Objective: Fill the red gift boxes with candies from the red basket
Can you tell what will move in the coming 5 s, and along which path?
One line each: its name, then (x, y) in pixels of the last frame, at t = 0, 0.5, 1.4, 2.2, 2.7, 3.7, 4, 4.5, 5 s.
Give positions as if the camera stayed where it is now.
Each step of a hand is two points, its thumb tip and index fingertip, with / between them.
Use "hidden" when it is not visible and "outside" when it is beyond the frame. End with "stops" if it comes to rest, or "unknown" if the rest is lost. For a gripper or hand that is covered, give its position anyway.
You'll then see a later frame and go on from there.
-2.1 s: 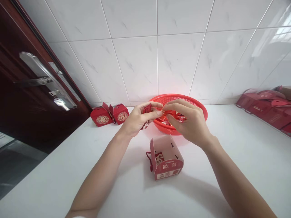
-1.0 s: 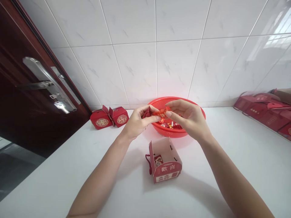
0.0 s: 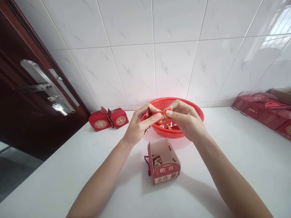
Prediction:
small orange wrapped candy: (164, 114) (164, 139) hidden hidden hidden hidden hidden hidden hidden
dark red candy packet with white label: (146, 119) (138, 117) (150, 121) (165, 115) (162, 112) (165, 110) (165, 111) (164, 117) (168, 122)
bright red candy packet with gold print: hidden hidden hidden (151, 125) (144, 113) (147, 116) (147, 118) (145, 121) (138, 115)
left hand: (164, 113)/(160, 118) (155, 108)/(153, 113) (152, 101)/(159, 109) (163, 109)/(161, 120) (161, 111)/(157, 105) (164, 116)/(158, 124) (164, 118)/(159, 126) (163, 122)/(159, 130) (156, 114)/(152, 124)
right hand: (165, 112)/(170, 114) (164, 135)/(164, 139) (149, 132)/(151, 113) (158, 121)/(167, 116) (159, 119)/(162, 109) (169, 113)/(172, 114) (169, 114)/(171, 114) (166, 119)/(168, 120) (168, 122)/(171, 127)

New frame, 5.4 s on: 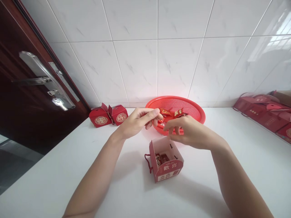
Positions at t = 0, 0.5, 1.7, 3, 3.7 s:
bright red candy packet with gold print: (147, 120) (156, 129) (165, 112) (167, 112) (169, 121)
left hand: (163, 109)/(165, 122) (159, 104)/(176, 115) (169, 116)/(169, 117) (159, 119)/(166, 101) (166, 120)/(168, 118)
right hand: (170, 136)/(167, 139) (162, 125)/(158, 127) (166, 115)/(175, 115) (173, 113)/(175, 106) (171, 118)/(169, 112)

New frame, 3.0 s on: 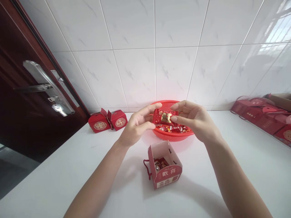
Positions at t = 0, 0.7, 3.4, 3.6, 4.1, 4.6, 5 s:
red gift box with cord handles: (165, 166) (165, 166) (161, 164) (158, 166) (158, 169) (158, 172) (158, 171)
bright red candy packet with gold print: (165, 117) (167, 126) hidden hidden hidden hidden hidden
left hand: (158, 124)/(164, 107) (164, 125)/(167, 123) (153, 149)/(159, 141) (157, 148)/(158, 149) (160, 146)/(164, 141) (155, 148)/(160, 142) (158, 150)/(159, 144)
right hand: (170, 119)/(173, 112) (169, 123)/(167, 117) unknown

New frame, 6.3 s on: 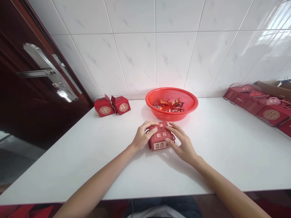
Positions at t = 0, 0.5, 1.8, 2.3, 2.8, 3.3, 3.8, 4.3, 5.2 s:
red gift box with cord handles: (161, 137) (161, 137) (162, 137) (165, 136) (165, 135) (166, 135) (165, 134) (165, 129) (165, 132)
left hand: (157, 128)/(159, 126) (157, 128)/(159, 126) (154, 125)/(151, 124) (140, 129)/(146, 117) (158, 136)/(163, 127) (158, 136)/(161, 123) (162, 132)/(164, 119) (171, 117)/(166, 113) (169, 117)/(164, 116)
right hand: (167, 139)/(165, 127) (167, 138)/(166, 125) (164, 126)/(168, 125) (169, 126)/(172, 123) (176, 123)/(177, 119) (176, 127)/(175, 118) (175, 127)/(175, 111) (170, 127)/(168, 109) (171, 125)/(171, 127)

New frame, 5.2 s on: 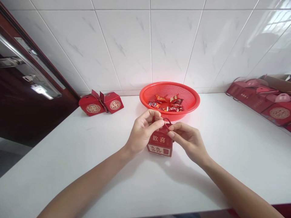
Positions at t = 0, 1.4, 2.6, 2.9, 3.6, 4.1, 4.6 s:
red gift box with cord handles: (161, 140) (165, 145) (162, 138) (162, 138) (162, 137) (164, 140) (163, 143)
left hand: (166, 121)/(159, 120) (161, 126)/(169, 106) (164, 135)/(170, 121) (164, 135)/(169, 122) (162, 132)/(164, 113) (165, 135)/(167, 132) (170, 135)/(171, 133)
right hand: (168, 132)/(168, 133) (172, 132)/(174, 130) (184, 121)/(186, 123) (193, 122)/(193, 123) (182, 127)/(190, 131) (178, 129)/(170, 120) (170, 144)/(161, 125)

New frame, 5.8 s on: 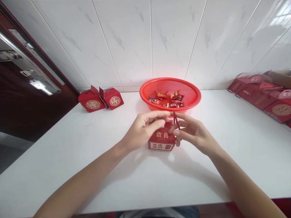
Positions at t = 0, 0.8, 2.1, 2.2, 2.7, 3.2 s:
red gift box with cord handles: (162, 136) (164, 125) (165, 105) (166, 107) (164, 115) (164, 124)
left hand: (166, 122)/(172, 117) (161, 99)/(170, 94) (162, 85)/(169, 72) (163, 84)/(167, 68) (167, 114)/(158, 91) (161, 109)/(158, 103)
right hand: (173, 130)/(168, 116) (164, 103)/(165, 103) (156, 78)/(160, 88) (158, 76)/(162, 86) (156, 78)/(163, 88) (148, 79)/(160, 92)

